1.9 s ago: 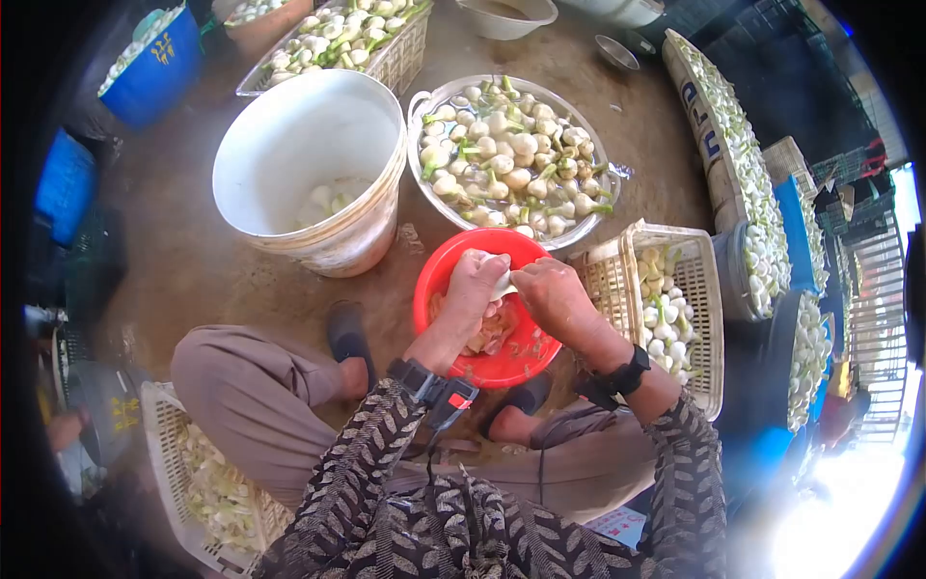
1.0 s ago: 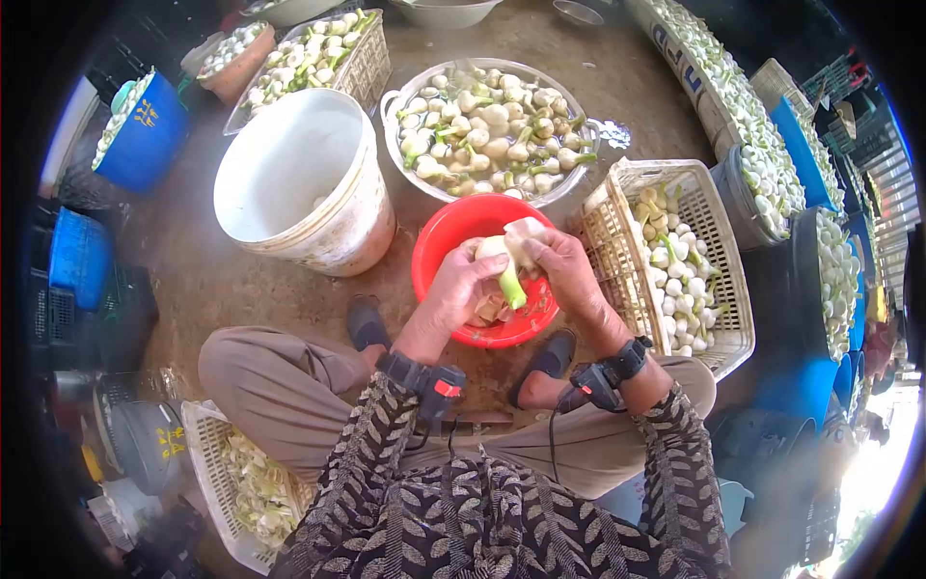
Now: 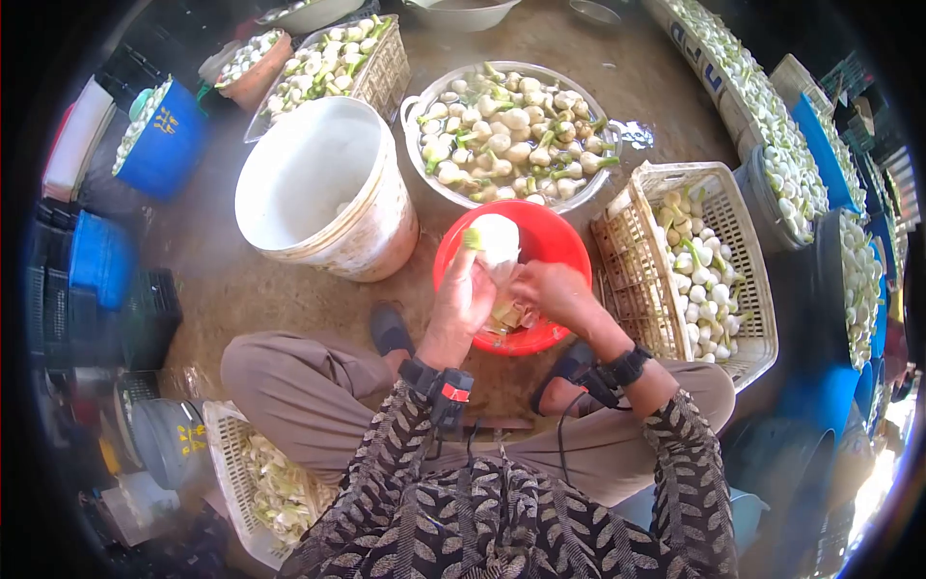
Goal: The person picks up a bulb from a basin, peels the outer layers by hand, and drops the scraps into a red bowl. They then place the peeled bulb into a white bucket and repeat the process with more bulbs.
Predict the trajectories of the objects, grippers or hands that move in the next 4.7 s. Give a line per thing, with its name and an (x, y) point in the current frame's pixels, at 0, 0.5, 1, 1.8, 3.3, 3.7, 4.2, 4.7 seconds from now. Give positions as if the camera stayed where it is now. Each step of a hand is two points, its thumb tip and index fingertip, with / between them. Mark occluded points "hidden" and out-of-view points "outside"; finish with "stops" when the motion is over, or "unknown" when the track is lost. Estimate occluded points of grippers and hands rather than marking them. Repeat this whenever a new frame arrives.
white garlic bulb with green stem: (492, 239) (539, 245) (519, 242) hidden hidden hidden hidden hidden
white garlic bulb with green stem: hidden hidden hidden (513, 151) (505, 270) (534, 279) (530, 267) (510, 256)
left hand: (464, 234)/(488, 222) (507, 245)/(511, 236) (486, 243)/(493, 240) (504, 252)/(508, 231) (491, 248)/(506, 243) (532, 291)/(536, 255) (538, 265)/(535, 253) (498, 254)/(509, 233)
right hand: (516, 284)/(522, 277) (569, 247)/(556, 236) (546, 258)/(531, 238) (512, 150)/(515, 139) (536, 269)/(536, 263) (557, 254)/(561, 259) (560, 252)/(554, 247) (535, 255)/(536, 260)

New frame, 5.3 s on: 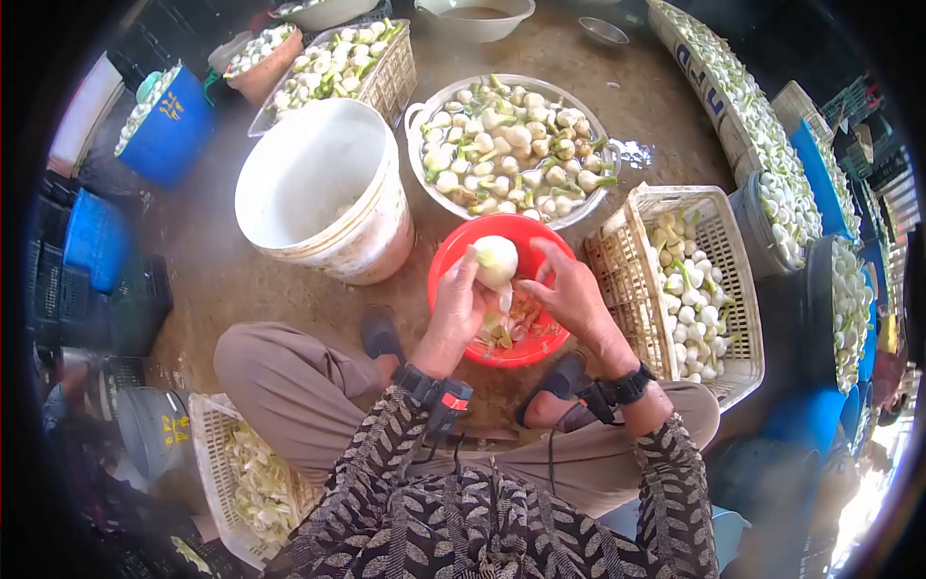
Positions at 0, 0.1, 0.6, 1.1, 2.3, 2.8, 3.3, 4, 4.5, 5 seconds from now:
white garlic bulb with green stem: (493, 261) (511, 268) (536, 255) (526, 244) hidden hidden hidden hidden hidden hidden
white garlic bulb with green stem: hidden hidden hidden hidden (519, 163) (503, 272) stops
left hand: (467, 245)/(491, 242) (487, 251)/(509, 247) (527, 262)/(519, 236) (505, 263)/(510, 239) (495, 166)/(499, 171) (502, 246)/(509, 256) (498, 269)/(506, 255) (493, 287)/(510, 254) (498, 260)/(520, 252) (510, 268)/(521, 263)
right hand: (525, 278)/(530, 266) (518, 277)/(519, 262) (569, 240)/(556, 242) (557, 221)/(542, 227) (530, 169)/(539, 165) (525, 282)/(526, 279) (531, 278)/(526, 275) (531, 274)/(524, 290) (531, 277)/(535, 279) (518, 283)/(517, 258)

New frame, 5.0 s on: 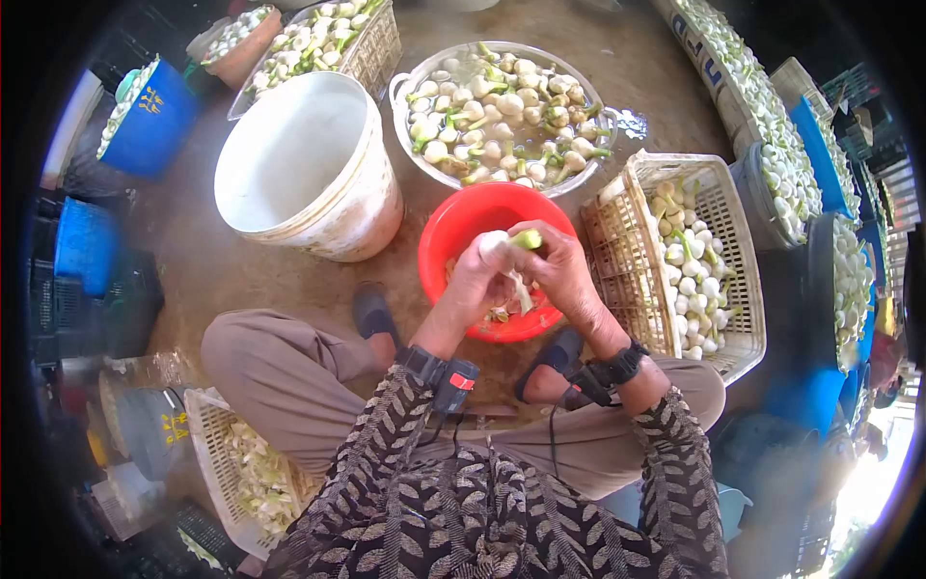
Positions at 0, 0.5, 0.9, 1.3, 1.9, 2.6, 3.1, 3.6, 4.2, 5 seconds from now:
white garlic bulb with green stem: (501, 248) (695, 211) hidden hidden hidden hidden hidden hidden hidden hidden
white garlic bulb with green stem: hidden hidden hidden (551, 150) (499, 226) (498, 258) (528, 265) (487, 241) (496, 243) (336, 95)
left hand: (504, 239)/(516, 233) (505, 280)/(503, 264) (506, 218)/(508, 197) (507, 181)/(513, 177) (497, 211)/(504, 218) (492, 255)/(511, 232) (533, 250)/(536, 243) (465, 238)/(484, 217) (485, 248)/(493, 217) (508, 263)/(512, 244)
right hand: (514, 256)/(511, 229) (704, 197)/(712, 191) (566, 156)/(573, 152) (549, 148)/(563, 139) (522, 232)/(530, 236) (523, 248)/(522, 249) (541, 246)/(537, 257) (534, 245)/(531, 241) (516, 263)/(524, 272) (455, 67)/(432, 63)

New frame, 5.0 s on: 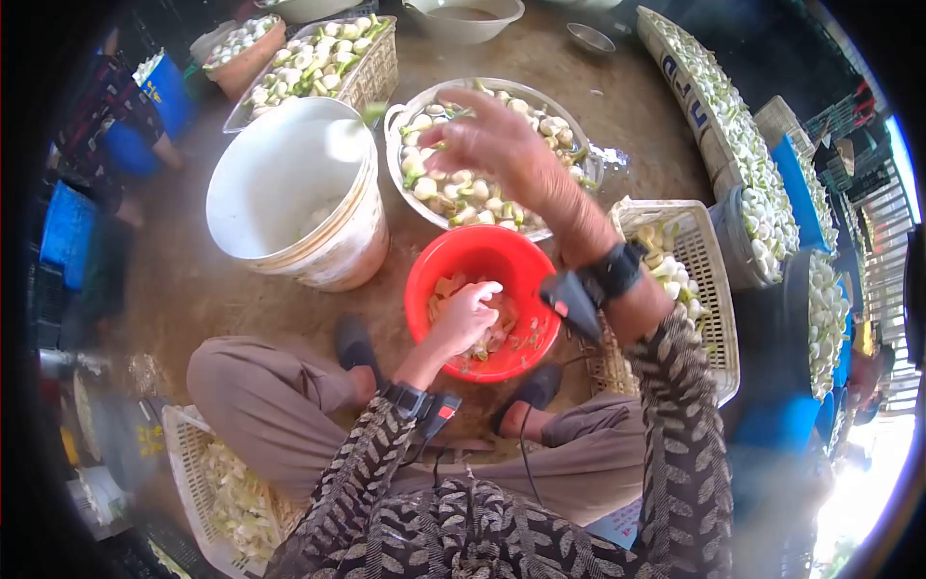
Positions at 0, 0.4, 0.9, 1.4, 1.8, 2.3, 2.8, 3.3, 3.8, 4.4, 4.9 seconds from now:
white garlic bulb with green stem: hidden hidden (526, 197) (500, 253) (502, 288) (495, 294) (471, 302) (491, 304) (515, 312) (277, 140) hidden
left hand: (494, 307)/(499, 288) (469, 259)/(475, 251) (475, 248)/(482, 242) (487, 243)/(500, 233) (509, 292)/(497, 265) (496, 300)/(484, 276) (462, 293)/(478, 284) (482, 294)/(508, 273) (523, 330)/(539, 301) (376, 190)/(407, 184) (512, 258)/(515, 250)
right hand: (468, 124)/(443, 113) (519, 216)/(506, 202) (533, 199)/(533, 196) (529, 244)/(528, 235) (528, 290)/(523, 287) (535, 279)/(534, 285) (498, 302)/(496, 297) (510, 290)/(508, 287) (545, 273)/(533, 281) (569, 205)/(568, 206) (552, 195)/(552, 195)

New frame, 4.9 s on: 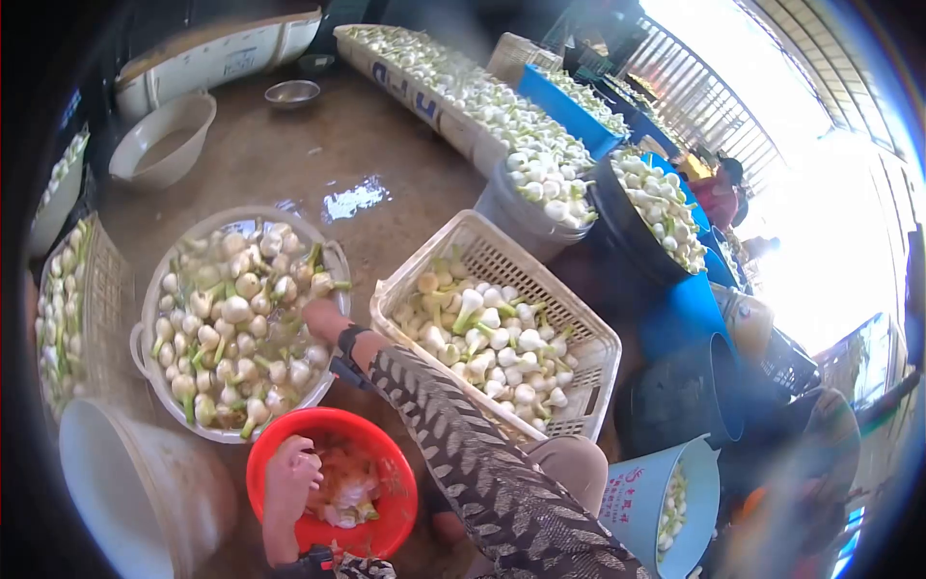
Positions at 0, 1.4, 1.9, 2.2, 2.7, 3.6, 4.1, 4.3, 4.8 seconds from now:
white garlic bulb with green stem: hidden (344, 544) (312, 554) (324, 544) (298, 541) (154, 533) hidden hidden hidden
left hand: (312, 455)/(310, 436) (334, 544)/(317, 504) (302, 572)/(297, 529) (317, 552)/(298, 520) (285, 555)/(275, 523) (139, 556)/(137, 520) (212, 466)/(215, 452) (213, 465)/(216, 452) (228, 462)/(233, 453)
right hand: (312, 321)/(312, 320) (356, 527)/(359, 524) (365, 473)/(357, 474) (335, 529)/(343, 528) (337, 522)/(336, 513) (339, 452)/(344, 445) (301, 372)/(300, 371) (300, 361)/(302, 357) (303, 337)/(298, 330)

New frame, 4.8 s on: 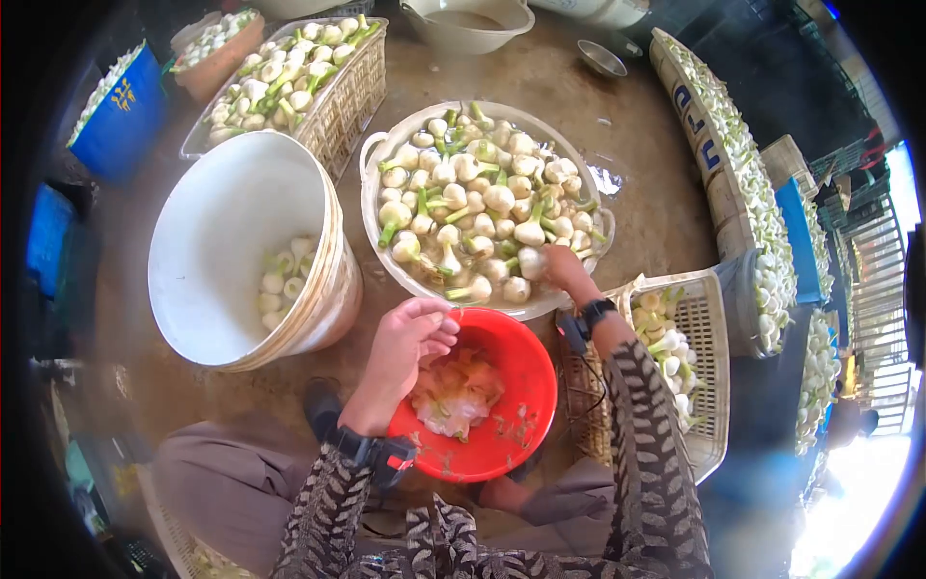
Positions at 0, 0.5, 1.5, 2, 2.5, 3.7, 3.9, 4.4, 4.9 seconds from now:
white garlic bulb with green stem: (532, 262) (485, 372) (454, 455) (481, 451) (490, 438) hidden hidden hidden hidden
white garlic bulb with green stem: hidden hidden hidden hidden hidden hidden (517, 279) (491, 400) (545, 392)
left hand: (437, 312)/(446, 308) (479, 371)/(476, 336) (433, 444)/(462, 431) (489, 481)/(498, 433) (477, 434)/(493, 410) (425, 314)/(430, 303) (483, 310)/(483, 302) (472, 373)/(500, 380) (529, 396)/(523, 384)
right hand: (544, 264)/(542, 255) (524, 374)/(519, 356) (487, 459)/(482, 447) (506, 428)/(504, 418) (522, 420)/(518, 419) (515, 263)/(518, 262) (531, 280)/(537, 279) (524, 404)/(523, 399) (573, 381)/(563, 381)

